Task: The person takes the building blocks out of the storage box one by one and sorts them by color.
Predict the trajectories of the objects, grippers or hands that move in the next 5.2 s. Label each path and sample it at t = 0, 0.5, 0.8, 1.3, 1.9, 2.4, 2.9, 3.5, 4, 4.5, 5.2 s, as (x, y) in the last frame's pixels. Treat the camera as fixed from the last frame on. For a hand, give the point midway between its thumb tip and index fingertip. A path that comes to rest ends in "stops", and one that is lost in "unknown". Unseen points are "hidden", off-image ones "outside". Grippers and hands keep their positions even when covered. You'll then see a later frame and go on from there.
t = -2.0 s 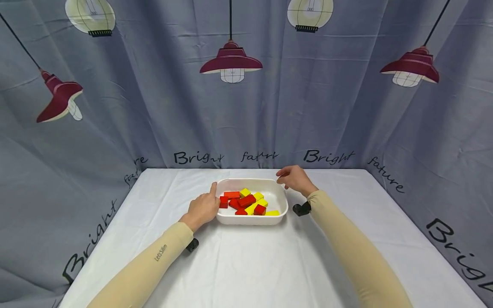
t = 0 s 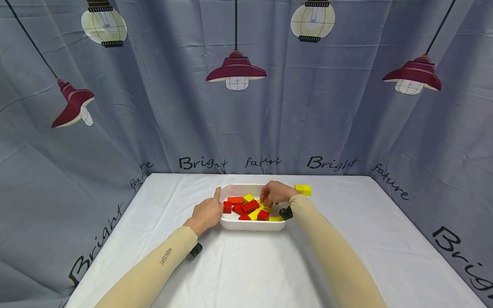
long yellow block: (258, 212) (258, 212) (258, 212) (256, 214) (256, 214) (257, 214) (256, 214) (256, 213) (255, 212) (257, 207) (274, 188)
right hand: (269, 204) (269, 205) (269, 206) (269, 210) (270, 211) (270, 211) (271, 212) (270, 211) (270, 210) (271, 207) (290, 191)

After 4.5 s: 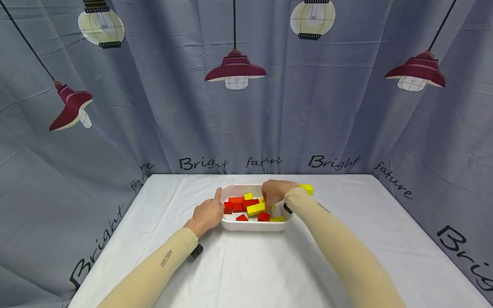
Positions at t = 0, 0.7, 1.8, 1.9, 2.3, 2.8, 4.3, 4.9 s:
long yellow block: (258, 208) (275, 188) (315, 178) (317, 178) (324, 182) (327, 191) (323, 191) (322, 191)
right hand: (272, 207) (291, 191) (328, 185) (331, 185) (338, 189) (343, 198) (339, 193) (339, 192)

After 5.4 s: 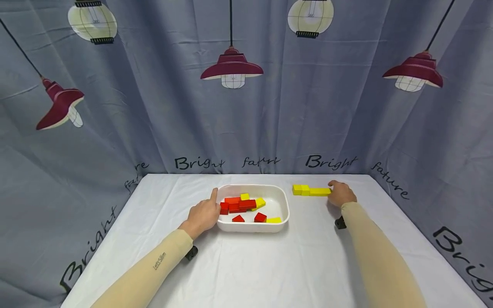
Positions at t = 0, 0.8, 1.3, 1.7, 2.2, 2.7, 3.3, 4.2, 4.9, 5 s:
right hand: (337, 190) (325, 182) (310, 178) (297, 176) (284, 180) (271, 188) (261, 194) (261, 200) (262, 204) (263, 205)

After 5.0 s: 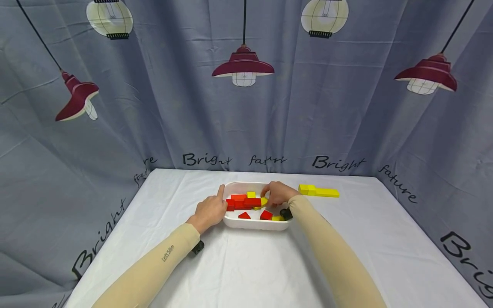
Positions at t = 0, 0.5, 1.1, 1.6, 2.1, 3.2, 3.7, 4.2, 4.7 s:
medium yellow rectangular block: (263, 203) (262, 204) (262, 205) (262, 205) (265, 199) (297, 189) (310, 194) (310, 199) (309, 200)
right hand: (269, 203) (269, 206) (269, 206) (270, 206) (275, 200) (307, 191) (320, 195) (321, 202) (319, 201)

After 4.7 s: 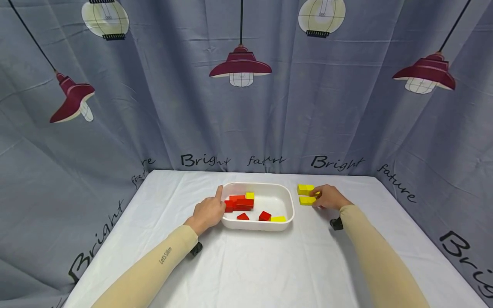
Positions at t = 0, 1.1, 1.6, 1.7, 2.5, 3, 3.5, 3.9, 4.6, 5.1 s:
right hand: (318, 201) (317, 200) (318, 200) (319, 199) (302, 186) (283, 180) (270, 183) (265, 185) (259, 191) (258, 195)

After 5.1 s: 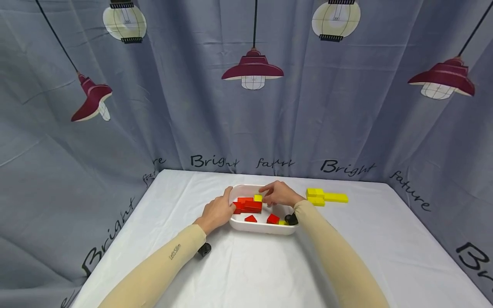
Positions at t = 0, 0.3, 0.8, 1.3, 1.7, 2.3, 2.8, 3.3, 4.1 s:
yellow cube block: (258, 198) (258, 198) (258, 198) (260, 199) (263, 201) (265, 202) (270, 195) (281, 189) (310, 190)
right hand: (267, 197) (267, 198) (267, 199) (269, 201) (271, 202) (272, 204) (278, 197) (289, 190) (319, 191)

